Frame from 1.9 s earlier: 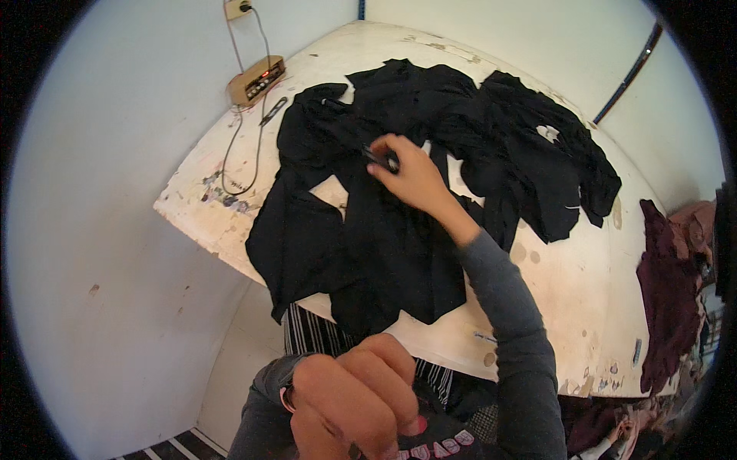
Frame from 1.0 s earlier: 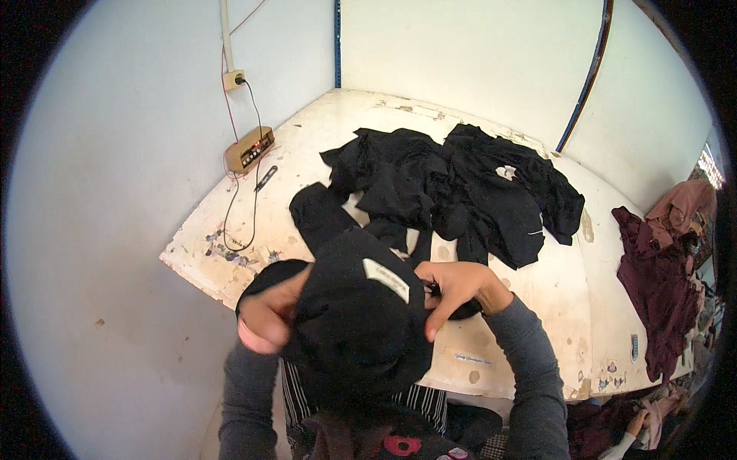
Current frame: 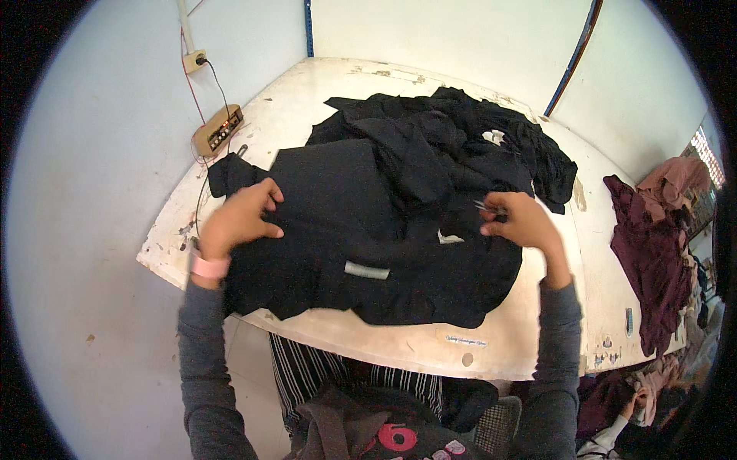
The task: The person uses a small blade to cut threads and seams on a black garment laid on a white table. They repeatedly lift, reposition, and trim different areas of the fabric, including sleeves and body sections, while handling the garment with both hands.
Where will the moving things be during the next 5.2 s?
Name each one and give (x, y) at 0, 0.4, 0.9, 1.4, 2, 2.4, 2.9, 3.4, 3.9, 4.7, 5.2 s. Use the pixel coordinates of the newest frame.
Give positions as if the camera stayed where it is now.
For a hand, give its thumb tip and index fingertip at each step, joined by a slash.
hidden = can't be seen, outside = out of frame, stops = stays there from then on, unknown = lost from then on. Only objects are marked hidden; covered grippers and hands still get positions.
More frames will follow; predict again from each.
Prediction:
black shirt with white label: (368, 219) (364, 223) (357, 237) (349, 240) (348, 241) (346, 243) (347, 240) (349, 238) (350, 239) stops
small thread snips: (492, 209) (422, 268) (433, 287) (395, 293) (370, 298) (373, 301) (375, 280) (384, 310) (380, 310) (414, 279) (410, 300)
left hand: (279, 232)/(278, 204) (368, 311)/(350, 248) (359, 295)/(336, 286) (343, 286)/(339, 286) (342, 305)/(342, 298) (327, 292)/(327, 291) (353, 312)/(352, 305) (353, 312)/(350, 305) (355, 311)/(353, 303) (366, 318)/(369, 306) (354, 299)/(352, 295)
right hand: (483, 231)/(488, 214) (410, 272)/(413, 258) (425, 290)/(425, 262) (386, 300)/(398, 287) (363, 306)/(374, 298) (362, 306)/(372, 296) (367, 279)/(375, 280) (376, 314)/(388, 304) (369, 312)/(381, 304) (394, 285)/(392, 282) (389, 304)/(398, 297)

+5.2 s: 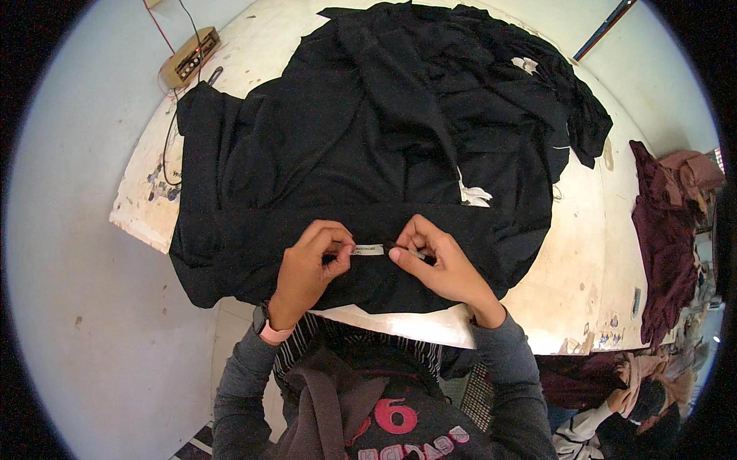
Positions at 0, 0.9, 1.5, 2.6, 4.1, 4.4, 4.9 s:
black shirt with white label: (351, 167) (333, 184) (337, 196) (341, 194) stops
small thread snips: (417, 251) (412, 358) (411, 308) (423, 335) (426, 334) (427, 341) (406, 324)
left hand: (347, 246)/(344, 240) (339, 293)/(344, 258) (353, 326)/(350, 280) (353, 328)/(355, 290) (347, 326)/(361, 288) (344, 317)/(364, 283) (339, 315)/(360, 283)
right hand: (390, 255)/(402, 245) (411, 363)/(393, 349) (399, 320)/(414, 304) (407, 335)/(393, 327) (401, 327)/(407, 315) (393, 341)/(395, 330) (401, 332)/(410, 317)

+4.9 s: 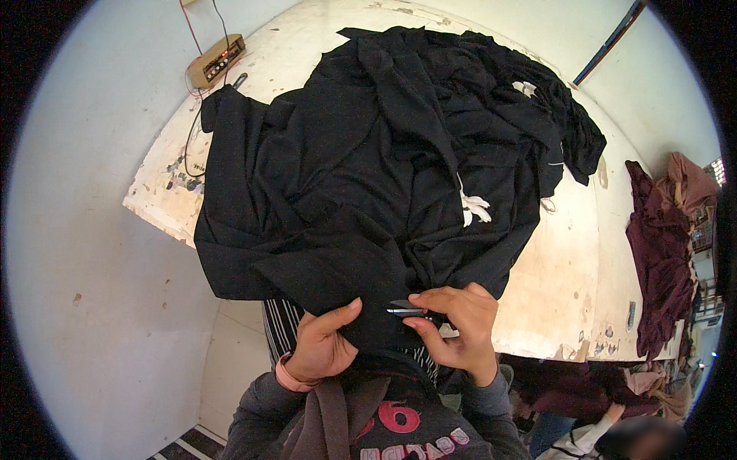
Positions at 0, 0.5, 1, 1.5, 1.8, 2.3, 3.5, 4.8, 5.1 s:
black shirt with white label: (359, 193) (358, 196) (353, 194) (349, 197) (346, 197) (345, 200) (348, 193) (351, 193) (357, 191)
small thread snips: (411, 310) (410, 308) (430, 298) (373, 304) (377, 302) (498, 263) (431, 354) (475, 317) (449, 342)
left hand: (348, 301)/(370, 273) (350, 308)/(366, 276) (365, 326)/(376, 307) (369, 334)/(382, 314) (371, 332)/(384, 311) (337, 295)/(348, 269) (376, 278)/(371, 302) (391, 285)/(398, 271) (386, 290)/(386, 268)
right hand: (406, 319)/(415, 303) (406, 317)/(415, 305) (404, 305)/(427, 283) (361, 311)/(378, 297) (365, 308)/(380, 295) (474, 252)/(459, 268) (404, 320)/(419, 310) (442, 308)/(458, 285) (419, 337)/(423, 317)

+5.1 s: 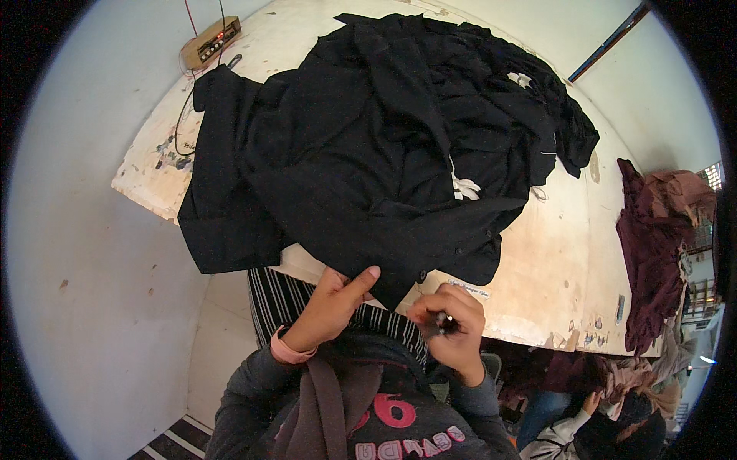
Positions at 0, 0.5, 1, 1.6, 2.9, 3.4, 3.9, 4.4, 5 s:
small thread snips: (441, 323) (428, 287) (434, 291) (433, 293) (438, 294) (432, 294) (429, 298) (443, 316) (448, 351)
left hand: (375, 270)/(376, 249) (370, 274)/(371, 252) (356, 270)/(365, 248) (354, 270)/(365, 248) (359, 275)/(369, 255) (359, 279)/(372, 268) (362, 281)/(375, 271) (358, 315)/(351, 269) (376, 265)/(384, 253)
right hand: (409, 319)/(414, 297) (421, 292)/(430, 278) (428, 296)/(438, 284) (426, 295)/(435, 288) (429, 297)/(439, 287) (428, 298)/(437, 292) (423, 302)/(433, 292) (414, 310)/(415, 295) (403, 332)/(420, 309)

